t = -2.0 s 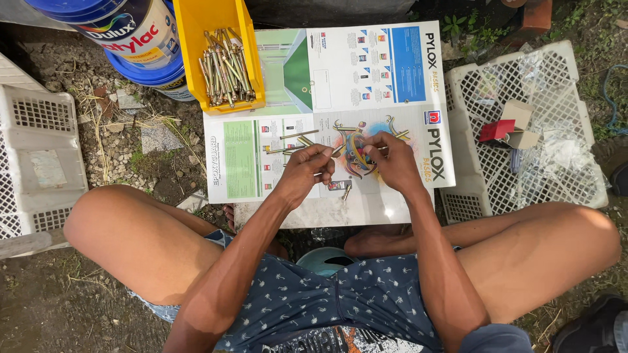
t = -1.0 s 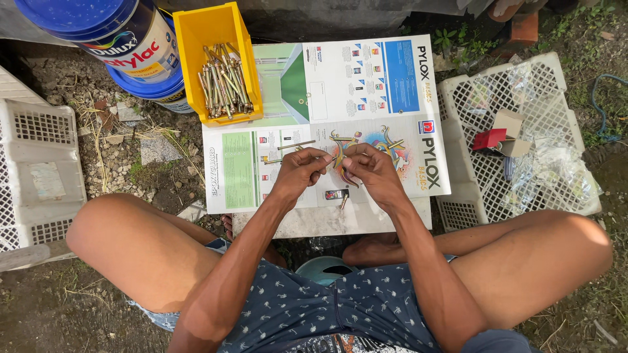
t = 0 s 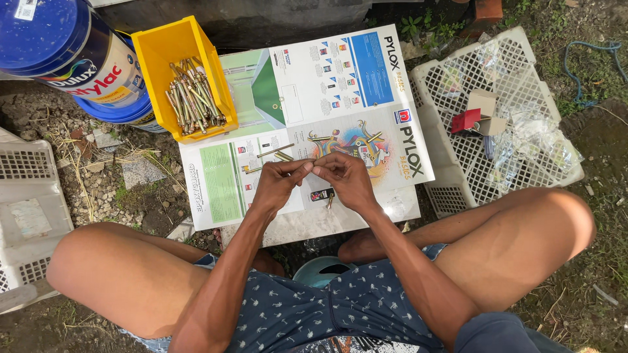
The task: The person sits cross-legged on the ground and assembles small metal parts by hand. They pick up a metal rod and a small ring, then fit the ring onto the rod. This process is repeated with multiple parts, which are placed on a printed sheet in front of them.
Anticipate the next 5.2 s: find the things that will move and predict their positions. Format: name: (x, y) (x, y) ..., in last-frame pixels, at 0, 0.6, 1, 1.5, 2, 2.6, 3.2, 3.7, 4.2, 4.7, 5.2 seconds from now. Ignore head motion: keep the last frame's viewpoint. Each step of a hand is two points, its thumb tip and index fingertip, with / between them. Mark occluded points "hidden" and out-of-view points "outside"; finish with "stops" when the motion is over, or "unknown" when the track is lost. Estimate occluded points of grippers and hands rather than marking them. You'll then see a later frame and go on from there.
metal anchor bolt with sleeve: (306, 167) (302, 161) (302, 163) (307, 168) (302, 170) (302, 173) (304, 173) (304, 171) (312, 172) (312, 160) (285, 143)
left hand: (314, 164)/(313, 160) (305, 158)/(305, 157) (307, 160)/(305, 156) (310, 167)/(308, 164) (303, 172)/(302, 165) (305, 175)/(304, 168) (307, 175)/(306, 168) (306, 172)/(306, 166) (315, 172)/(315, 167) (311, 161)/(312, 157) (284, 144)/(286, 141)
right hand: (313, 169)/(314, 162) (384, 161)/(381, 153) (372, 158)/(371, 152) (319, 169)/(316, 160) (312, 173)/(309, 164) (310, 167)/(311, 175) (314, 171)/(316, 170) (313, 175)/(311, 169) (323, 167)/(323, 171) (385, 153)/(384, 146) (399, 154)/(395, 148)

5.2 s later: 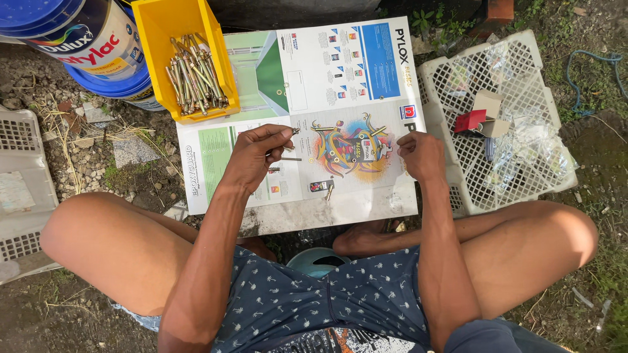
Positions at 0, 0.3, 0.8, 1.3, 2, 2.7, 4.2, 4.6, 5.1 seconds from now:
metal anchor bolt with sleeve: (291, 132) (293, 132) (275, 136) (269, 144) (288, 162) (290, 162) (297, 168) (298, 167) (300, 173)
small metal nut: hidden hidden hidden (359, 115) (296, 160) (297, 161) (302, 168) (303, 167) (304, 173)
left hand: (291, 133)/(292, 131) (291, 133)/(294, 130) (275, 137)/(276, 135) (269, 145)/(270, 141) (291, 162)/(290, 156) (291, 162)/(290, 157) (298, 165)/(299, 162) stops
right hand: (403, 151)/(400, 145) (389, 162)/(390, 154) (391, 106)/(391, 98) (362, 113)/(361, 108) (299, 164)/(296, 153) (300, 163)/(299, 157) (305, 172)/(303, 165) (303, 177)/(301, 159) (304, 178)/(304, 169)

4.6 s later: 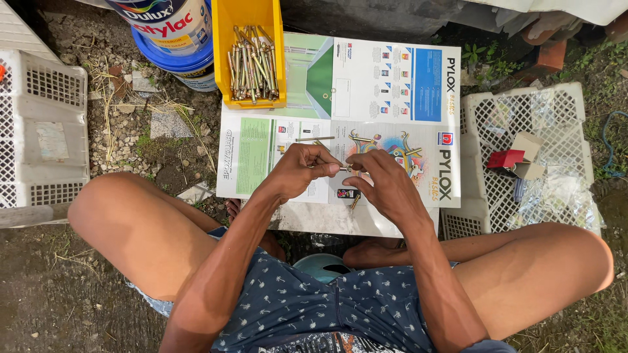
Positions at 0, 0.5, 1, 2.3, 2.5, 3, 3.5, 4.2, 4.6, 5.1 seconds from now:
metal anchor bolt with sleeve: (341, 169) (341, 175) (339, 175) (342, 171) (344, 162) (339, 162) (341, 162) (336, 159) (325, 157) (253, 84)
left hand: (339, 167)/(340, 164) (339, 171)/(340, 168) (340, 172)/(339, 172) (338, 172)/(341, 163) (329, 158)/(332, 158) (329, 151)/(333, 159) (329, 150)/(335, 153) (324, 157)/(333, 152) (314, 166)/(316, 160) (251, 82)/(248, 80)
right hand: (346, 179)/(349, 161) (345, 180)/(347, 172) (341, 179)/(346, 177) (345, 173)/(346, 170) (355, 165)/(357, 158) (348, 166)/(361, 174) (364, 155)/(361, 182) (353, 158)/(361, 176) (348, 143)/(336, 167) (379, 142)/(370, 155)

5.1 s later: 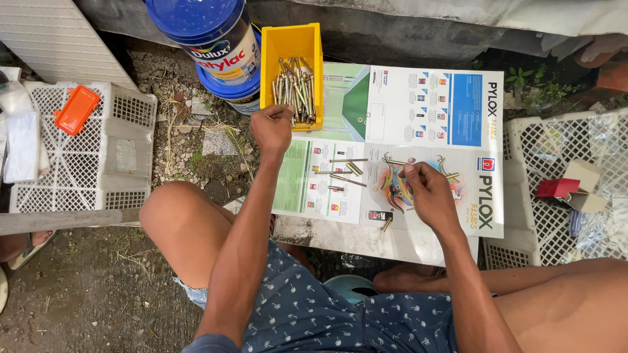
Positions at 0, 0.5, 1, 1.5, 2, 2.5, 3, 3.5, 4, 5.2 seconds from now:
threaded metal rod: (348, 160) (348, 160) (348, 160) (348, 160) (348, 160) (348, 160) (348, 160) (348, 160) (370, 165) (359, 161)
threaded metal rod: (348, 180) (348, 180) (348, 180) (350, 183) (346, 179) (373, 183) (354, 187) stops
left hand: (291, 108)/(288, 107) (285, 108)/(286, 109) (325, 181)/(334, 176) (328, 180)/(334, 178) (327, 178)/(331, 177) (356, 181)/(357, 172) (330, 174)/(335, 173) (332, 161)/(335, 161) (352, 162)/(355, 163) (347, 155)/(360, 161)
right hand: (409, 165)/(400, 177) (424, 165)/(417, 174) (421, 163)/(418, 171) (418, 165)/(417, 172) (417, 167)/(416, 172) (368, 185)/(365, 178) (403, 178)/(398, 168) (401, 178)/(398, 167) (408, 172)/(403, 163) (418, 163)/(420, 161)

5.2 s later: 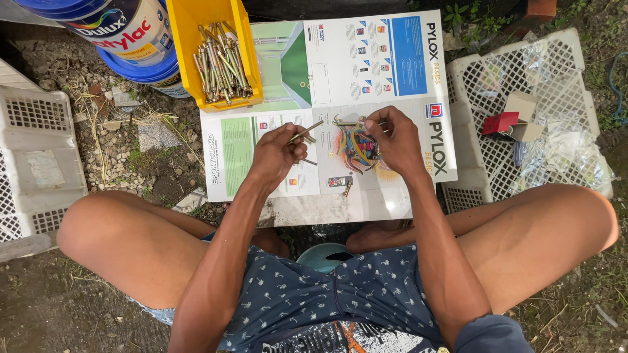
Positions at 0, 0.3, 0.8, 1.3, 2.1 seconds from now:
threaded metal rod: (306, 130) (275, 124) (285, 132) (303, 133) (317, 148)
short metal sleeve: (309, 138) (309, 138) (305, 139) (331, 118) (327, 143)
left hand: (291, 126)/(307, 131) (268, 125)/(276, 124) (274, 135)/(282, 133) (291, 136)/(299, 134) (324, 138)/(327, 152)
right hand: (366, 123)/(368, 121) (350, 129)/(347, 119) (310, 143)/(302, 133) (337, 116)/(343, 112) (319, 149)/(330, 138)

